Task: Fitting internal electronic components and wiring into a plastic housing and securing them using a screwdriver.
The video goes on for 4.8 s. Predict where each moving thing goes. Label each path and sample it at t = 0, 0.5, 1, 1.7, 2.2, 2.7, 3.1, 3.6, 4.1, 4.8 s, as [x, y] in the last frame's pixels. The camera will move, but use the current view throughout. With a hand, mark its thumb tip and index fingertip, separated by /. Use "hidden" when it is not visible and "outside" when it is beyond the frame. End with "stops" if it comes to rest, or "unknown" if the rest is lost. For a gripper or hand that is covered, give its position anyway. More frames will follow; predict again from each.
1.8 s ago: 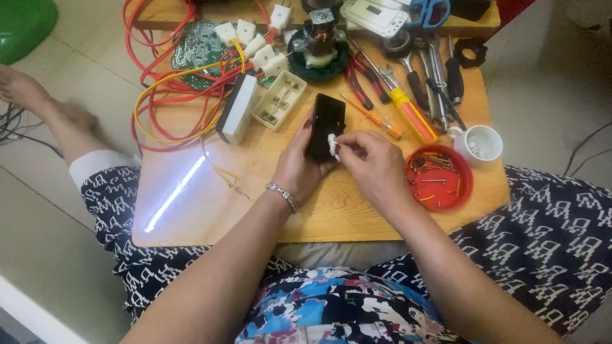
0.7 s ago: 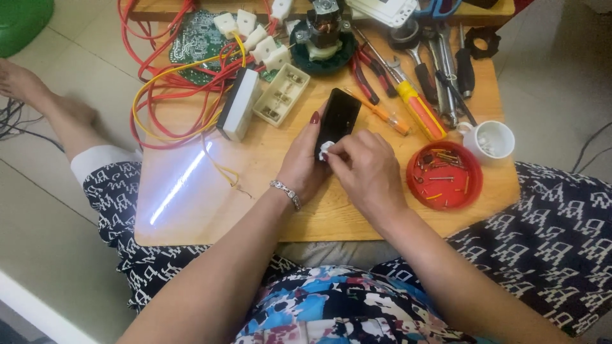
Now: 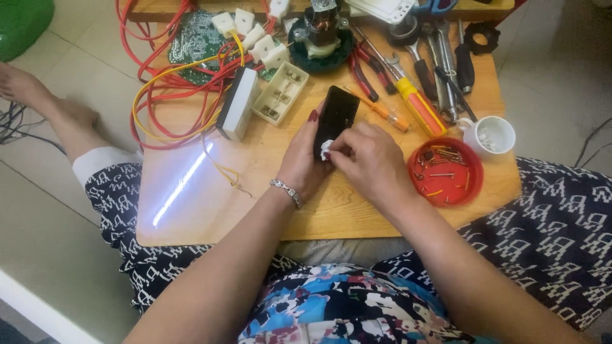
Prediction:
black rectangular socket base plate: [336, 121] [334, 124] [334, 121] [332, 122] [334, 122] [332, 124] [333, 123] [331, 123] [344, 117] [337, 137]
small white cotton wad: [326, 149] [344, 111] [330, 128] [325, 133] [319, 145] [333, 125] [330, 133] [316, 150] [378, 122] [363, 127]
left hand: [320, 107]/[332, 104] [318, 109]/[331, 102] [315, 108]/[326, 102] [317, 108]/[324, 104] [314, 113]/[326, 105] [321, 111]/[327, 106] [318, 113]/[323, 107] [312, 112]/[329, 112] [354, 129]/[335, 89] [337, 169]/[314, 124]
right hand: [331, 155]/[334, 151] [348, 116]/[353, 109] [338, 129]/[329, 123] [333, 140]/[328, 131] [327, 149]/[321, 146] [340, 128]/[337, 122] [337, 136]/[335, 132] [325, 156]/[323, 152] [379, 126]/[391, 110] [367, 128]/[370, 123]

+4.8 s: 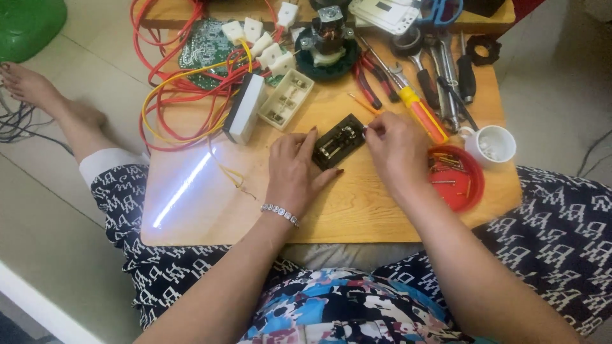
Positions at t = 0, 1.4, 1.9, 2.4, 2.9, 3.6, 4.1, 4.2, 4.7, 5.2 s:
small white cotton wad: [364, 132] [352, 139] [355, 139] [360, 132] [348, 144] [356, 132] [352, 136] [352, 148] [351, 146] [348, 124]
left hand: [338, 172]/[316, 129] [338, 170]/[316, 137] [341, 170]/[315, 138] [340, 170]/[316, 137] [340, 169]/[316, 137] [343, 172]/[321, 139] [341, 165]/[331, 134] stops
right hand: [368, 132]/[371, 128] [359, 143]/[360, 141] [358, 142]/[357, 137] [360, 140]/[364, 130] [349, 149]/[352, 143] [359, 138]/[362, 134] [360, 141]/[356, 135] [361, 153]/[357, 149] [357, 151]/[357, 148] [354, 129]/[354, 125]

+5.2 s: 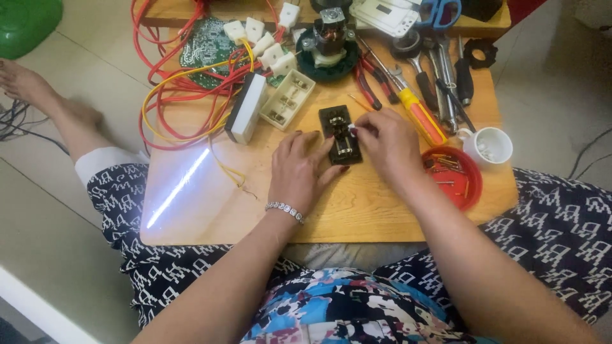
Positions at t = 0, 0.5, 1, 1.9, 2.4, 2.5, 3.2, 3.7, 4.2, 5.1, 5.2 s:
small white cotton wad: [351, 127] [365, 149] [368, 145] [361, 142] [359, 153] [361, 147] [358, 141] [357, 141] [365, 130] [347, 140] [353, 130]
left hand: [343, 168]/[334, 138] [345, 164]/[354, 141] [347, 167]/[352, 143] [350, 165]/[349, 139] [348, 163]/[346, 138] [349, 164]/[346, 140] [348, 164]/[345, 137] [347, 164]/[344, 134] [339, 157]/[333, 123] stops
right hand: [357, 132]/[357, 128] [370, 158]/[370, 145] [375, 147]/[372, 138] [367, 150]/[361, 140] [367, 161]/[363, 158] [368, 153]/[365, 149] [362, 144]/[362, 140] [361, 143]/[359, 138] [368, 135]/[372, 132] [351, 144]/[351, 138] [356, 135]/[356, 130]

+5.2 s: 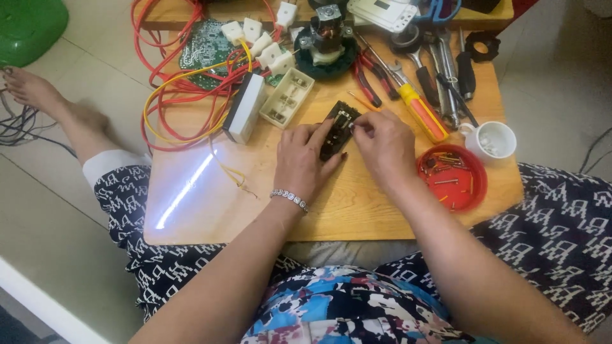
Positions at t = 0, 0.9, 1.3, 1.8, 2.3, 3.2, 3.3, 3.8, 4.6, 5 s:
small white cotton wad: [352, 126] [345, 137] [341, 141] [346, 136] [344, 121] [355, 138] [351, 145] [355, 141] [374, 137] [382, 131]
left hand: [342, 157]/[332, 118] [344, 159]/[332, 118] [345, 163]/[329, 119] [342, 159]/[329, 117] [342, 158]/[331, 118] [350, 167]/[331, 128] [348, 165]/[328, 125] [340, 157]/[328, 125] [346, 160]/[329, 123] [349, 162]/[330, 126]
right hand: [355, 131]/[355, 126] [349, 140]/[349, 135] [345, 144]/[345, 141] [352, 142]/[350, 136] [351, 124]/[349, 120] [361, 142]/[359, 136] [357, 149]/[356, 143] [360, 147]/[361, 144] [376, 145]/[376, 138] [383, 140]/[384, 129]

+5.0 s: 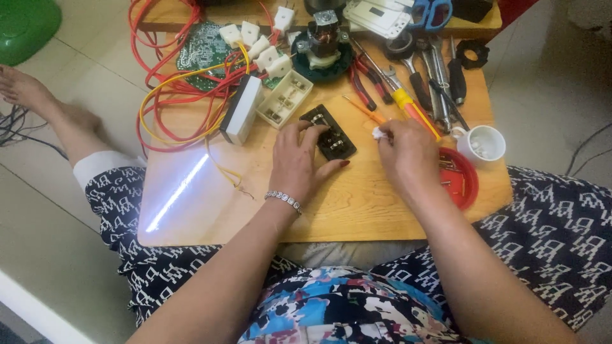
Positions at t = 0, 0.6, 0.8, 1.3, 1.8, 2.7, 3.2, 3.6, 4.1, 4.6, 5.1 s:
black rectangular socket base plate: [328, 133] [329, 133] [329, 134] [330, 136] [330, 136] [330, 136] [330, 136] [334, 137] [325, 128] [336, 157] [326, 138]
small white cotton wad: [378, 133] [379, 134] [413, 120] hidden hidden hidden hidden hidden hidden hidden hidden
cream plastic socket housing: [284, 98] [284, 98] [284, 98] [292, 97] [290, 96] [370, 109] [350, 116] [364, 112] [364, 102] [338, 122] [342, 108]
left hand: [345, 164]/[326, 127] [341, 163]/[330, 122] [339, 157]/[326, 120] [292, 128]/[290, 96] [300, 123]/[285, 97] [290, 93]/[302, 117] [300, 132]/[305, 113] [307, 143]/[338, 113] [328, 149]/[299, 130] [321, 150]/[313, 131] [338, 134]/[333, 131]
right hand: [379, 142]/[380, 132] [378, 142]/[379, 132] [414, 128]/[415, 119] [484, 142]/[478, 148] [490, 115]/[492, 111] [365, 135]/[390, 120] [346, 141]/[369, 135] [359, 135]/[380, 131] [358, 126]/[379, 125] [339, 141]/[358, 147] [346, 121]/[349, 133]

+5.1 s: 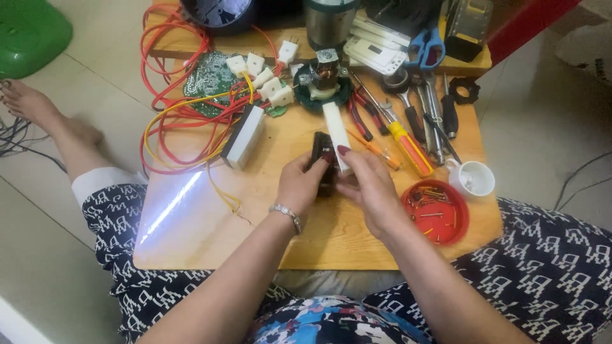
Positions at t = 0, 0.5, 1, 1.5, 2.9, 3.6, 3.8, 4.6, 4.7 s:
black rectangular socket base plate: [322, 162] [316, 153] [304, 146] [307, 145] [320, 158] [329, 140] [331, 141] [309, 144] [313, 145]
cream plastic socket housing: [338, 137] [341, 139] [322, 147] [326, 142] [320, 142] [313, 142] [315, 141] [328, 136] [334, 134]
left hand: [333, 159]/[329, 155] [310, 147]/[310, 135] [314, 150]/[312, 134] [311, 144]/[315, 132] [309, 139]/[312, 134] [310, 133]/[315, 131] [315, 136]/[315, 133] [312, 140]/[310, 125] [314, 140]/[311, 127]
right hand: [341, 149]/[344, 159] [338, 160]/[363, 151] [316, 174]/[344, 158] [317, 170]/[348, 154] [315, 181]/[347, 137] [322, 168]/[336, 154] [316, 169]/[336, 152] [325, 166]/[346, 146] [329, 155]/[349, 143]

